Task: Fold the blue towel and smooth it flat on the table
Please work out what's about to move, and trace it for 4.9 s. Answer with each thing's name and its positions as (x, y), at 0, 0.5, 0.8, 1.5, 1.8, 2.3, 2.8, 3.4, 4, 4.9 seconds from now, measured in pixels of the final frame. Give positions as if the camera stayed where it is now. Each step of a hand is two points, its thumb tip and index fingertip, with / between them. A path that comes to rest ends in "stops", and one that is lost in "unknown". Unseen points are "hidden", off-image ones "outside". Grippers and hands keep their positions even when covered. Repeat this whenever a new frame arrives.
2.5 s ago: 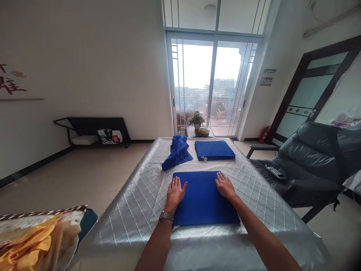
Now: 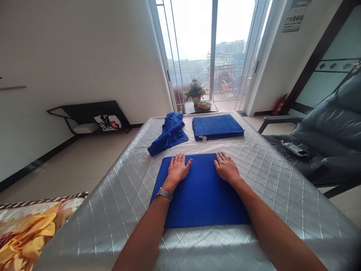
left hand: (192, 160)/(184, 154) (192, 159)/(184, 154) (191, 159)/(184, 153) (192, 160)/(185, 153) (192, 159)/(185, 153) (192, 159)/(185, 153) (192, 159)/(185, 152) (192, 160)/(185, 153) (191, 160)/(185, 153) (194, 164)/(192, 156)

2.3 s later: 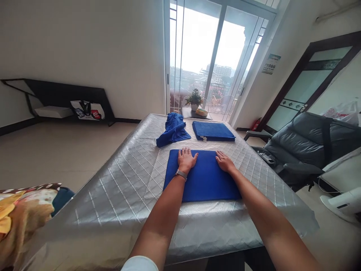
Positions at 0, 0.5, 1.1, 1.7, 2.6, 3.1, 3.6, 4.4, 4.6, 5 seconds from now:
left hand: (197, 153)/(189, 148) (197, 153)/(190, 148) (197, 154)/(189, 149) (196, 154)/(188, 149) (199, 158)/(195, 152) (186, 157)/(180, 151) (187, 157)/(180, 150) (216, 171)/(213, 162) (225, 180)/(222, 170) (178, 187)/(172, 174)
right hand: (216, 157)/(216, 151) (216, 157)/(216, 152) (216, 157)/(216, 152) (216, 157)/(216, 152) (217, 157)/(216, 152) (217, 157)/(216, 152) (224, 159)/(221, 153) (223, 175)/(221, 166) stops

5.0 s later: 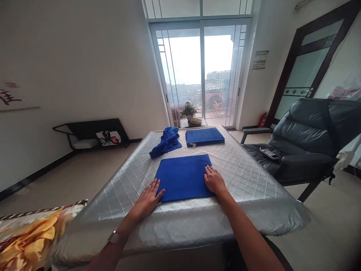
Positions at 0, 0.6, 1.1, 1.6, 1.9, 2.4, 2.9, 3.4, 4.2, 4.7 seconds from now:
left hand: (164, 190)/(161, 180) (163, 189)/(159, 178) (211, 194)/(209, 181) (173, 193)/(169, 182) (164, 196)/(160, 186) (183, 198)/(182, 184) (204, 179)/(201, 171) (166, 178)/(161, 171) (165, 180)/(161, 172) (180, 173)/(177, 164)
right hand: (206, 175)/(206, 167) (205, 186)/(207, 176) (207, 187)/(206, 177) unknown

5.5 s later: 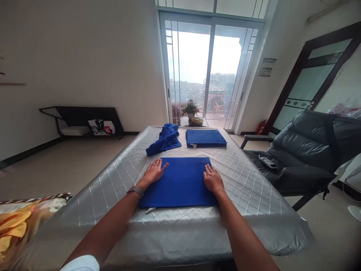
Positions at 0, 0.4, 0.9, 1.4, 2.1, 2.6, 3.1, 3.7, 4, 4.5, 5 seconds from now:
left hand: (168, 164)/(162, 160) (165, 164)/(160, 159) (168, 165)/(164, 159) (195, 171)/(193, 164) (175, 164)/(170, 158) (173, 164)/(167, 158) (173, 164)/(167, 159) (177, 164)/(171, 157) (205, 175)/(205, 168) (163, 185)/(160, 175) (163, 187)/(159, 176)
right hand: (205, 172)/(206, 166) (204, 171)/(206, 165) (202, 164)/(205, 158) (202, 164)/(204, 158) (202, 164)/(205, 158) (203, 164)/(205, 158) (202, 170)/(205, 163) (202, 171)/(205, 165) (205, 173)/(205, 165) unknown

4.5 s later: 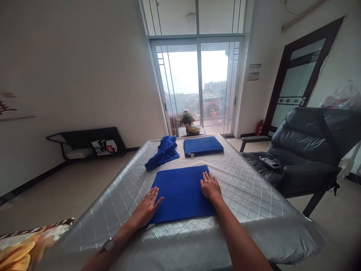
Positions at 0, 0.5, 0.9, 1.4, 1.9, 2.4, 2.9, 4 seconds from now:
left hand: (162, 198)/(160, 188) (162, 200)/(159, 190) (161, 201)/(161, 191) (209, 203)/(206, 190) (164, 206)/(165, 193) (160, 207)/(159, 195) (163, 208)/(159, 195) (190, 207)/(188, 190)

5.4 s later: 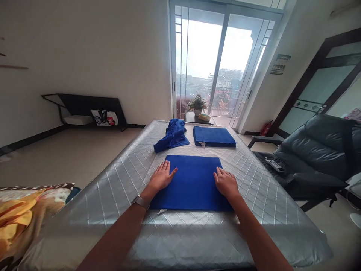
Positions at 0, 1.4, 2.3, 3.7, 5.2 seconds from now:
left hand: (176, 170)/(168, 163) (217, 169)/(212, 162) (177, 160)/(170, 155) (179, 161)/(176, 153) (176, 186)/(170, 173)
right hand: (215, 174)/(216, 168) (212, 163)/(214, 158) (212, 163)/(214, 158) (213, 175)/(216, 168) (217, 193)/(219, 182)

